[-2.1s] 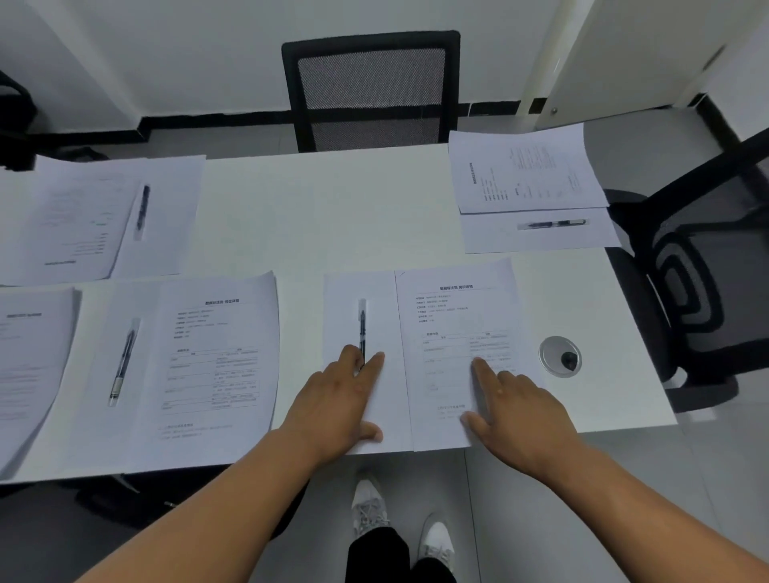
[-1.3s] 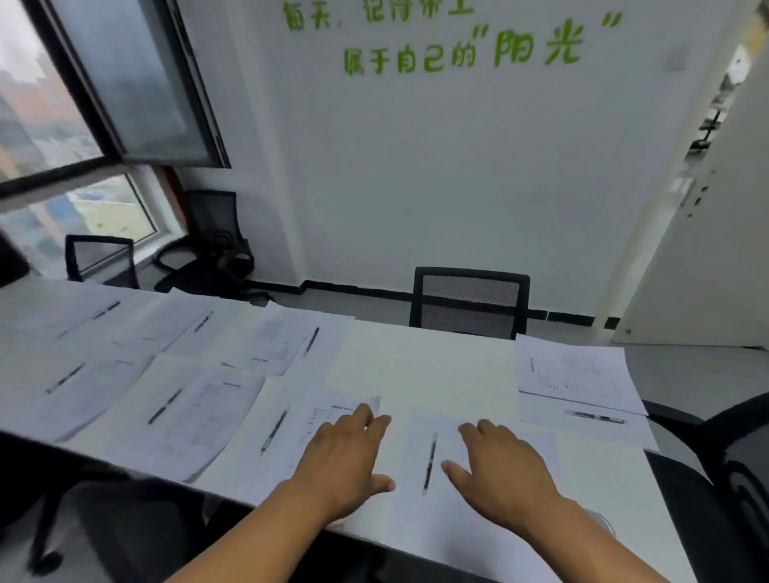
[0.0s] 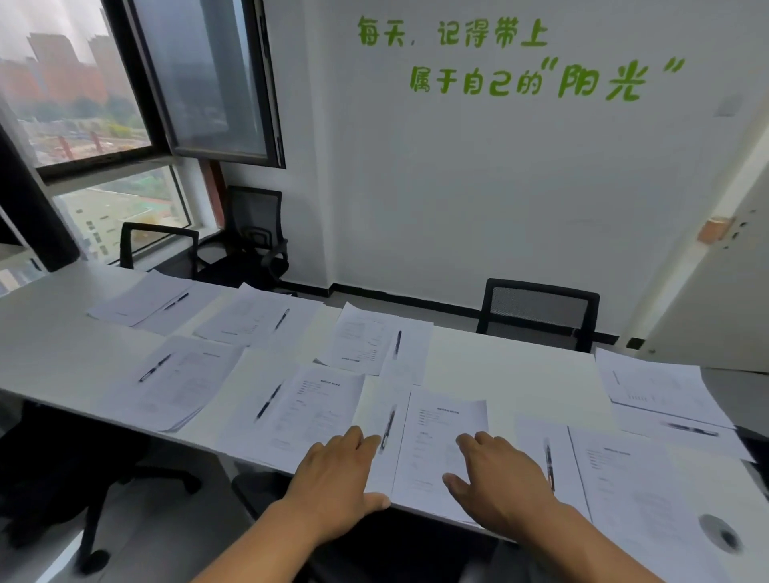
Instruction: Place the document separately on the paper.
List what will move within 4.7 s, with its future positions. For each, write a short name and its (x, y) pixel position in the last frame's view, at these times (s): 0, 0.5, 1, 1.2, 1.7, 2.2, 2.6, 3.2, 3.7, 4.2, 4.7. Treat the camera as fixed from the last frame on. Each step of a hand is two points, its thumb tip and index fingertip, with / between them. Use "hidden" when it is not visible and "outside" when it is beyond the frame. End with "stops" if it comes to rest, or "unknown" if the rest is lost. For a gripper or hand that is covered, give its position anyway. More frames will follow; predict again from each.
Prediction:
printed document: (437, 451) (437, 451) (437, 451) (437, 451) (437, 451) (445, 450) (453, 453) (462, 455) stops
left hand: (391, 489)/(379, 426) (389, 463)/(386, 420) (386, 471)/(392, 432) (383, 470)/(394, 432) (381, 476)/(397, 432) (385, 480)/(402, 436) (390, 482)/(406, 436) (394, 486)/(409, 439) (392, 486)/(408, 439) (395, 465)/(402, 422) (386, 422)/(385, 386)
right hand: (446, 469)/(462, 453) (444, 445)/(455, 435) (443, 462)/(453, 450) (444, 466)/(456, 449) (436, 474)/(450, 442) (436, 483)/(452, 449) (444, 485)/(460, 452) (453, 489)/(467, 455) (454, 491)/(469, 456) (442, 469)/(456, 453) (426, 422)/(440, 411)

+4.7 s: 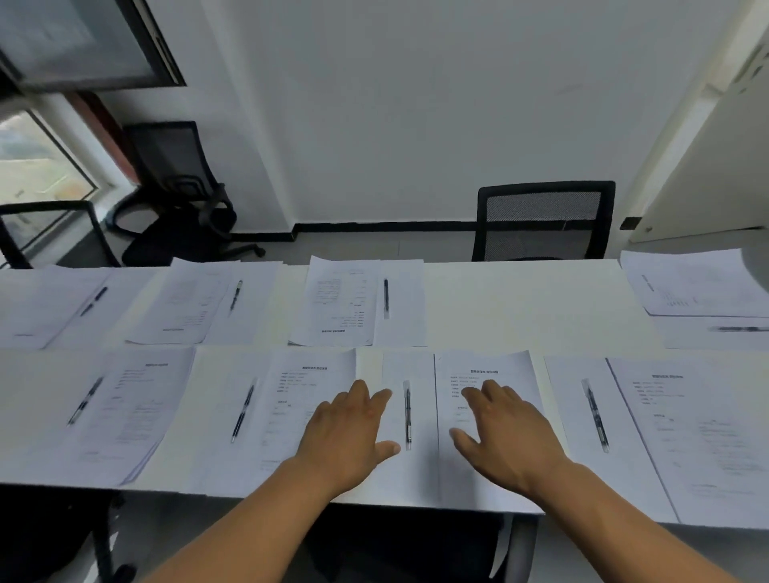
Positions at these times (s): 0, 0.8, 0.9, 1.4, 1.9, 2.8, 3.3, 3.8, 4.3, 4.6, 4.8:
printed document: (303, 403) (303, 403) (303, 403) (303, 403) (303, 403) (303, 403) (303, 403) (300, 416) (307, 418) (316, 423) (319, 423)
left hand: (398, 434)/(385, 379) (297, 454)/(279, 387) (263, 458)/(246, 390) (94, 511)/(103, 433) (140, 484)/(154, 422) (207, 471)/(222, 420) (216, 473)/(239, 415) (229, 469)/(243, 408) (233, 469)/(249, 409) (238, 473)/(254, 411) (238, 473)/(253, 412)
right hand: (453, 425)/(465, 398) (337, 433)/(358, 390) (300, 436)/(325, 389) (127, 478)/(180, 427) (183, 457)/(226, 422) (260, 449)/(283, 419) (279, 456)/(296, 420) (279, 457)/(297, 413) (283, 460)/(302, 419) (292, 465)/(312, 422) (295, 467)/(314, 424)

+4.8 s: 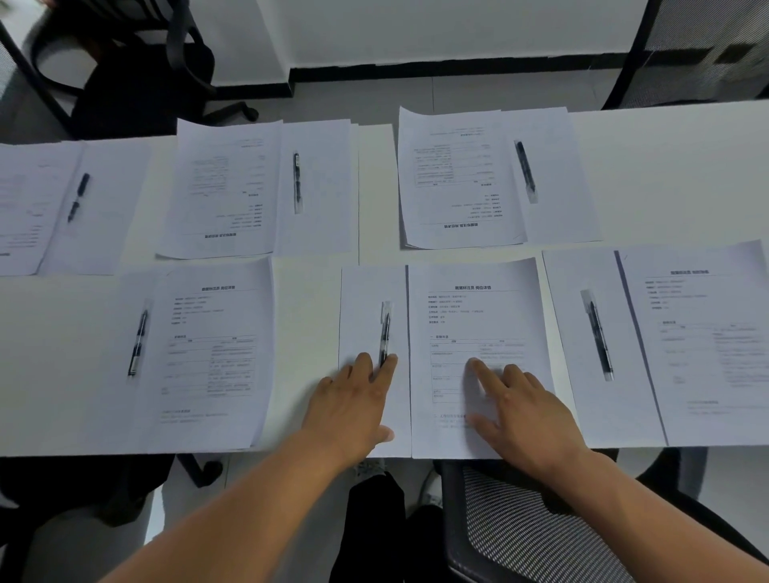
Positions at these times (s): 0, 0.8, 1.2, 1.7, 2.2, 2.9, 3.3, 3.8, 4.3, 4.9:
left hand: (391, 422)/(388, 346) (389, 424)/(388, 350) (390, 425)/(389, 351) (397, 399)/(385, 330) (374, 383)/(353, 320) (191, 475)/(161, 391) outside outside/(3, 421) (87, 440)/(105, 381) (114, 420)/(126, 347)
right hand: (470, 413)/(476, 356) (471, 413)/(476, 357) (470, 412)/(475, 355) (466, 403)/(477, 363) (444, 374)/(464, 334) (221, 469)/(272, 392) (4, 530)/(81, 461) (51, 466)/(108, 427) (149, 413)/(187, 383) (163, 399)/(198, 340)

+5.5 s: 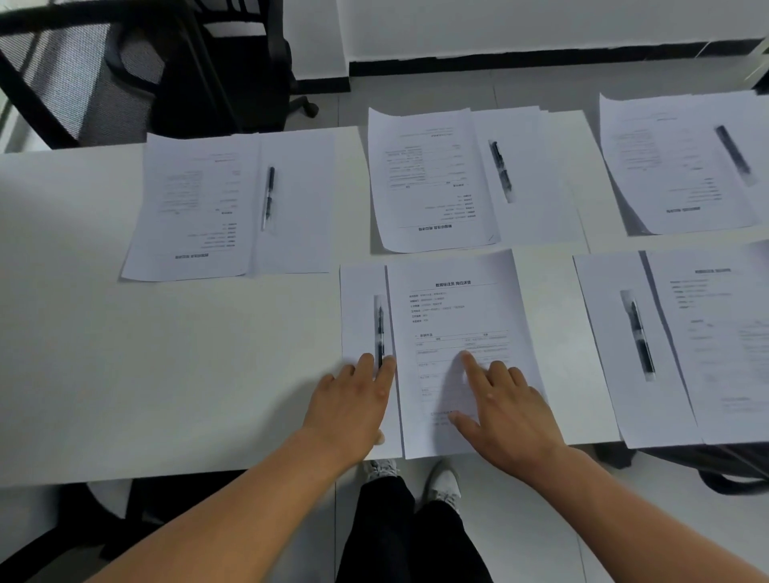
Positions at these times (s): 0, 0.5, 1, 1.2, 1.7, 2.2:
printed document: (464, 351) (486, 351) stops
right hand: (451, 406)/(471, 346) (471, 408)/(491, 347) stops

